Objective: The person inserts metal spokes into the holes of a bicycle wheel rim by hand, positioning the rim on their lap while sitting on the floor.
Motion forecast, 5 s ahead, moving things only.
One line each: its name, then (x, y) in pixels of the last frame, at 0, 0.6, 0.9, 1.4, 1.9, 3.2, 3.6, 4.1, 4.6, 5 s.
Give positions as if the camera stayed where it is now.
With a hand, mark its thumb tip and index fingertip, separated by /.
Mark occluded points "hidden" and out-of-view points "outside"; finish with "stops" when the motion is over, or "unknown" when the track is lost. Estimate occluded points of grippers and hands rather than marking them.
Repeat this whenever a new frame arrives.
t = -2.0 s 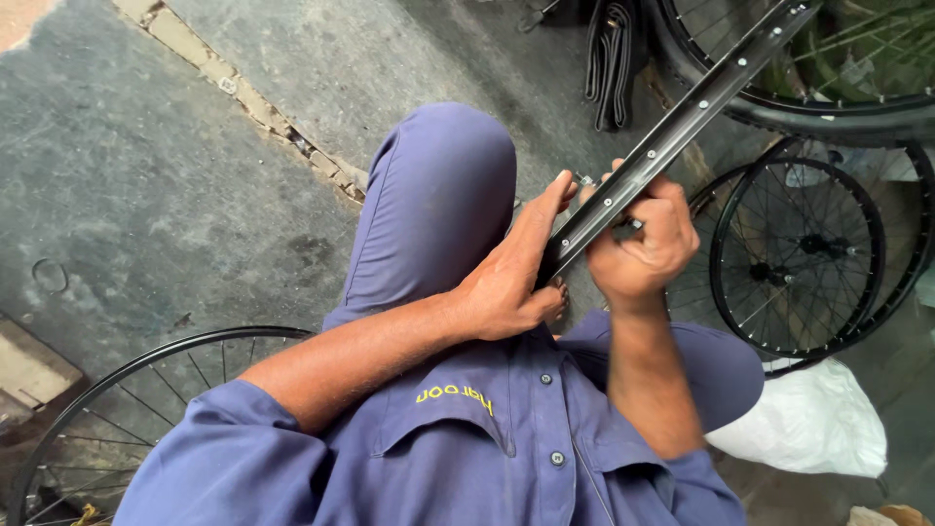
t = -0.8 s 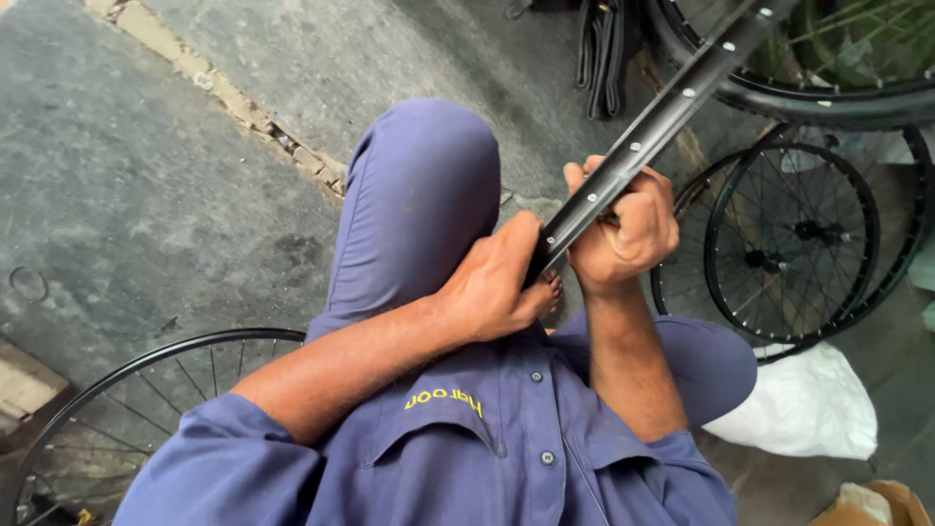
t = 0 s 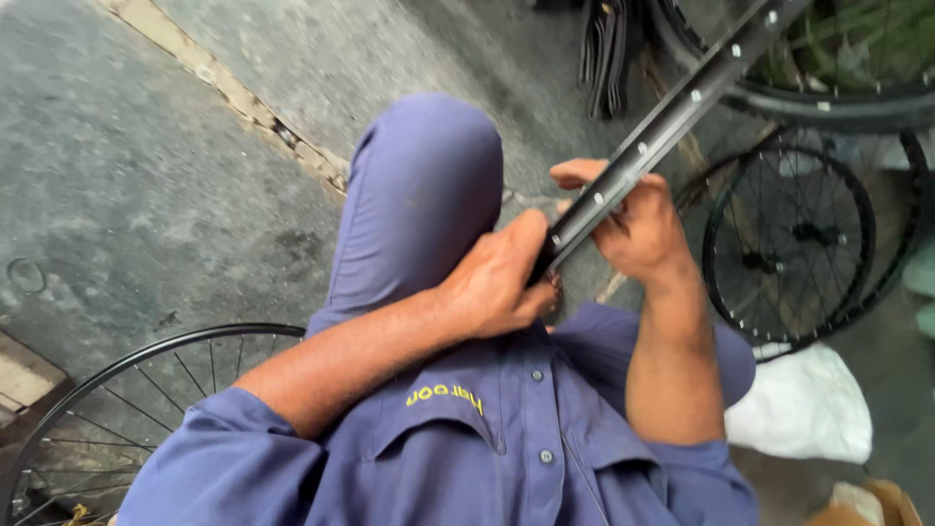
left hand: (549, 290)/(534, 251) (550, 289)/(535, 251) (548, 293)/(534, 254) (608, 244)/(577, 147) (564, 268)/(580, 179) (583, 304)/(548, 222) (579, 284)/(555, 217) (582, 289)/(554, 220) stops
right hand: (564, 195)/(582, 159) (559, 182)/(588, 184) (589, 220)/(618, 200) (597, 230)/(609, 219) (607, 204)/(625, 191) (567, 185)/(580, 169) (582, 224)/(583, 189) (611, 201)/(604, 176) (563, 185)/(607, 201) (601, 215)/(593, 178)

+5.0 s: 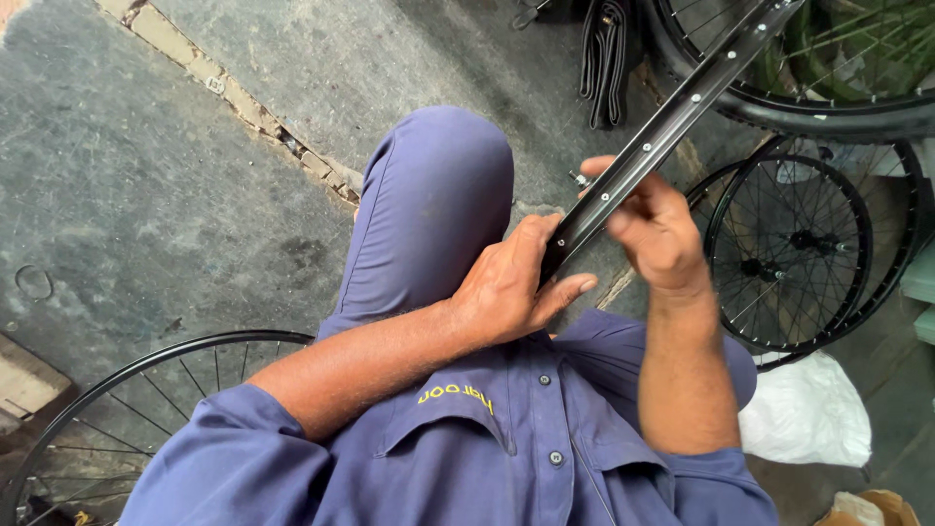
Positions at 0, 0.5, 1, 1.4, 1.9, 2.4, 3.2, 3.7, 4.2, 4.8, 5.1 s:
right hand: (610, 212)/(602, 176) (605, 196)/(614, 183) (569, 175)/(616, 200) (609, 214)/(610, 170) (591, 204)/(620, 204) (568, 189)/(606, 174) (572, 179)/(610, 178) (613, 204)/(602, 170) (578, 188)/(621, 198) (578, 182)/(608, 176) (592, 201)/(613, 192)

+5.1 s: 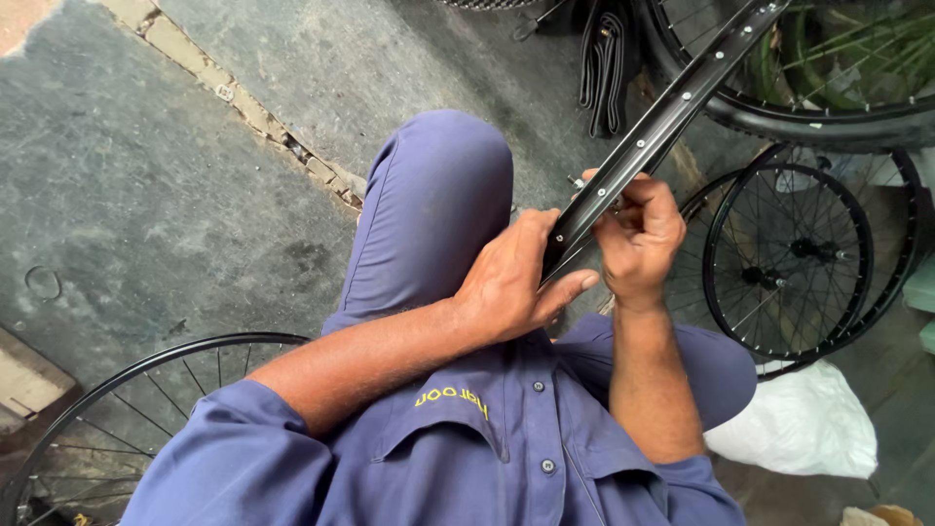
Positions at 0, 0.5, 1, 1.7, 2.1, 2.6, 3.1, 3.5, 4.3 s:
black spoked bicycle wheel rim: (650, 140) (645, 148) (653, 153) (653, 142) (668, 159) (676, 177) (678, 175) (676, 170) (659, 171)
left hand: (591, 282)/(565, 212) (574, 274)/(557, 208) (577, 280)/(559, 218) (599, 260)/(569, 193) (579, 273)/(561, 237) (580, 304)/(544, 277) (576, 305)/(544, 271) stops
right hand: (588, 202)/(609, 193) (611, 205)/(610, 188) (581, 213)/(600, 189) (605, 230)/(603, 197) (625, 223)/(645, 208) (646, 236)/(632, 198) (603, 242)/(633, 214) (598, 231)/(609, 200) (595, 207)/(617, 180)

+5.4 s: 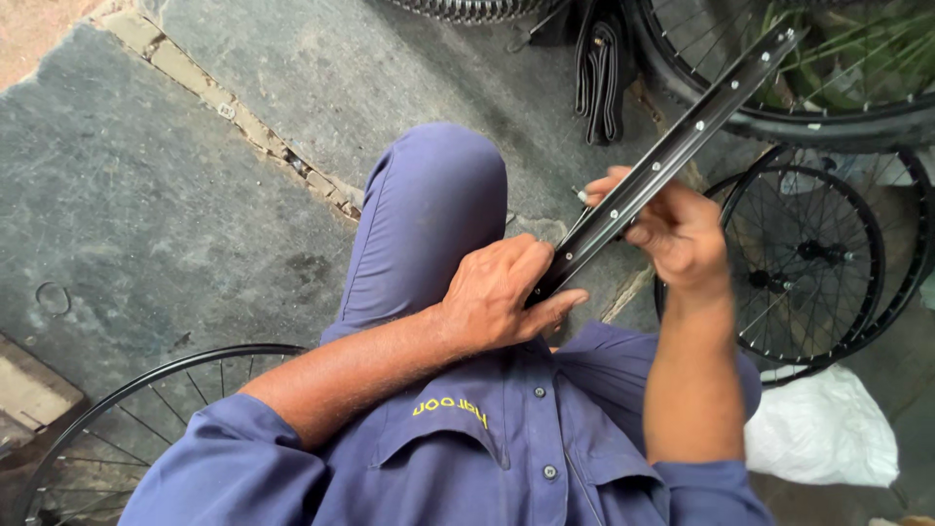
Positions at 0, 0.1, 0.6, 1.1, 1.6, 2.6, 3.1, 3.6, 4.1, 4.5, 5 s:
black spoked bicycle wheel rim: (659, 167) (658, 160) (660, 165) (662, 168) (656, 162) (659, 162) (630, 155) (630, 143) (634, 149) (627, 144) (624, 142)
left hand: (582, 301)/(539, 273) (578, 295)/(536, 271) (584, 299)/(540, 272) (585, 301)/(541, 274) (579, 294)/(534, 273) (570, 284)/(580, 198) (566, 295)/(533, 178) (556, 282)/(538, 172) (539, 285)/(539, 176) stops
right hand: (629, 221)/(618, 170) (630, 228)/(601, 183) (601, 229)/(621, 196) (593, 204)/(598, 177) (612, 242)/(604, 206) (600, 229)/(618, 214) (562, 191)/(595, 201) (601, 199)/(593, 172) (599, 208)/(606, 185) (547, 189)/(591, 200) (571, 221)/(575, 186)

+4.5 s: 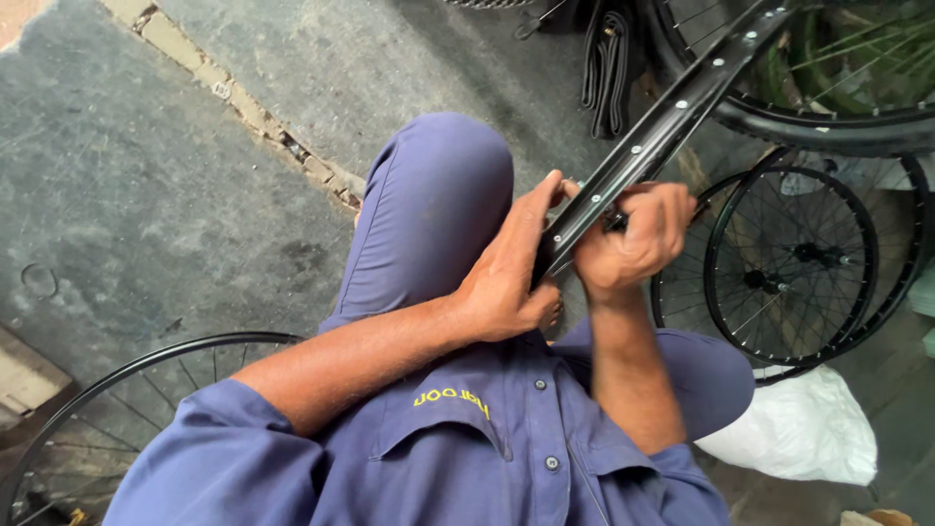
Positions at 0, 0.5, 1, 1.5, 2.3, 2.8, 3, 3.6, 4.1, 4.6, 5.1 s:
right hand: (561, 186)/(607, 200) (585, 221)/(590, 184) (605, 207)/(604, 182) (608, 207)/(604, 173) (606, 203)/(611, 188) (574, 185)/(618, 202) (602, 207)/(610, 187) (579, 202)/(616, 199) (569, 188)/(607, 188) (605, 218)/(602, 178) (588, 208)/(614, 206)

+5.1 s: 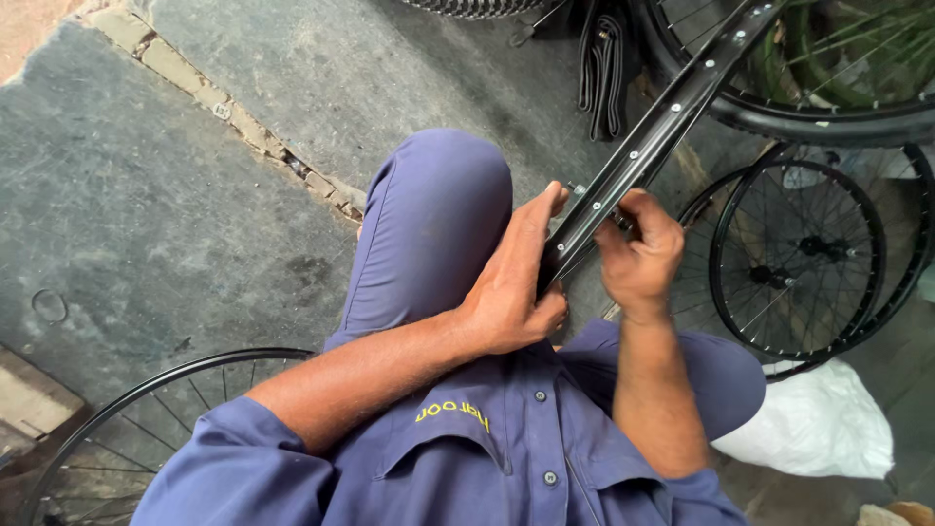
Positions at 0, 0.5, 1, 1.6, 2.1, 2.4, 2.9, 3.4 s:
black spoked bicycle wheel rim: (647, 146) (654, 150) (654, 149) (655, 154) (710, 210) (769, 261) (782, 268) (726, 205)
left hand: (551, 287)/(552, 186) (551, 286)/(557, 182) (552, 290)/(557, 184) (551, 288)/(558, 186) (577, 336)/(629, 241) (604, 361)/(676, 283) (611, 353)/(669, 275) (578, 322)/(619, 230)
right hand: (590, 209)/(617, 207) (570, 191)/(607, 191) (613, 217)/(603, 180) (596, 212)/(620, 205) (656, 271)/(657, 244) (690, 311)/(694, 288) (695, 285)/(680, 260) (628, 266)/(651, 228)

